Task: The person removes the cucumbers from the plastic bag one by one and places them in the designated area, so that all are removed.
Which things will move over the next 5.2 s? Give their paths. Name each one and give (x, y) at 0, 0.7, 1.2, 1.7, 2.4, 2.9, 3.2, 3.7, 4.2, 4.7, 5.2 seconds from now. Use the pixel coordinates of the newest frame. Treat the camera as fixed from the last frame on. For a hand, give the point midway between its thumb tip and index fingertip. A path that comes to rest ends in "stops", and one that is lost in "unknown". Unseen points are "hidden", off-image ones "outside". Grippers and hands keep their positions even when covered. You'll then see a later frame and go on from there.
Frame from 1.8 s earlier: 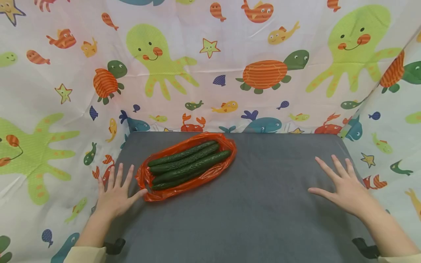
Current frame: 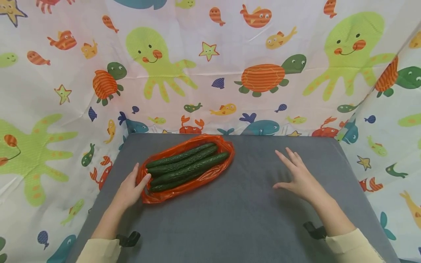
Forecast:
right hand: (275, 168) (258, 164) (251, 162) (242, 161) (231, 162) (220, 162) (216, 161) (206, 162) (196, 163) (192, 161) (192, 168)

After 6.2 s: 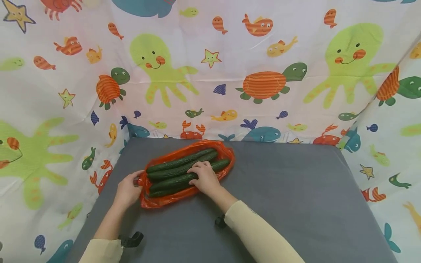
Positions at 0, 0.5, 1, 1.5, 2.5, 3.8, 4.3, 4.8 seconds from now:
long green cucumber: (189, 178) (189, 180) (190, 179) (190, 169) (195, 158) (225, 149) (236, 146) (243, 147)
right hand: (190, 176) (190, 177) (190, 175) (192, 167) (198, 156) (224, 147) (234, 145) (241, 146)

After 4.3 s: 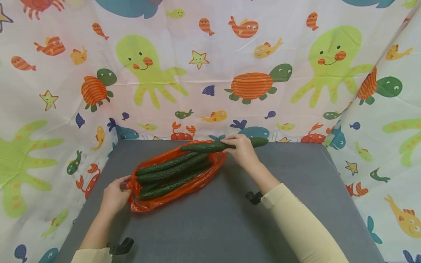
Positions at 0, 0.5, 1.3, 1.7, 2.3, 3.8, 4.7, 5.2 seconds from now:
long green cucumber: (225, 146) (232, 147) (247, 145) (252, 146) (257, 146) (268, 153) stops
right hand: (223, 145) (231, 146) (244, 145) (249, 146) (255, 146) (265, 152) (265, 152) (265, 148)

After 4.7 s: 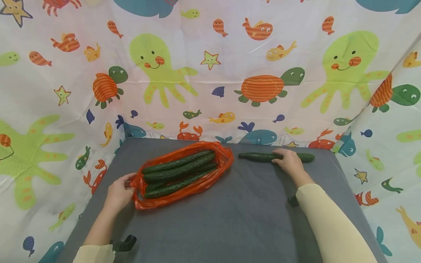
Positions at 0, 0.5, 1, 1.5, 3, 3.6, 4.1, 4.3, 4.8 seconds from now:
right hand: (272, 155) (273, 152) (270, 148) (264, 143) (233, 143) (218, 148) (204, 154) (199, 158) (193, 163)

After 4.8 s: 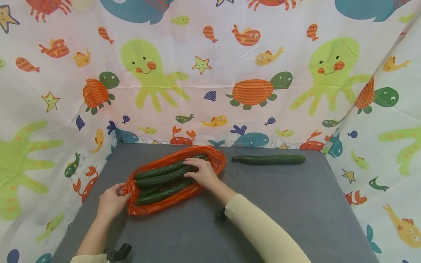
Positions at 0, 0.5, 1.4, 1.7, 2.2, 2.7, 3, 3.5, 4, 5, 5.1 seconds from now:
long green cucumber: (172, 176) (172, 176) (173, 177) (174, 177) (174, 173) (178, 171) (183, 170) (199, 164) (212, 161) (238, 158) (240, 158)
right hand: (186, 167) (185, 171) (181, 173) (181, 173) (183, 171) (189, 168) (194, 166) (208, 163) (220, 160) (245, 157) (246, 157)

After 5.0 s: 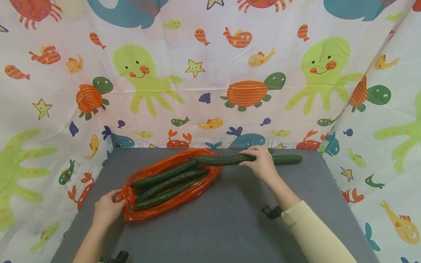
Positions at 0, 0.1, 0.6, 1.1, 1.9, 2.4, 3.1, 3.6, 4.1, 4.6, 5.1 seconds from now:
long green cucumber: (234, 159) (236, 159) (245, 160) (255, 163) (262, 169) stops
right hand: (241, 158) (242, 158) (252, 160) (261, 162) (267, 168) (268, 168) (268, 168) (272, 165) (262, 162) (250, 156) (236, 154)

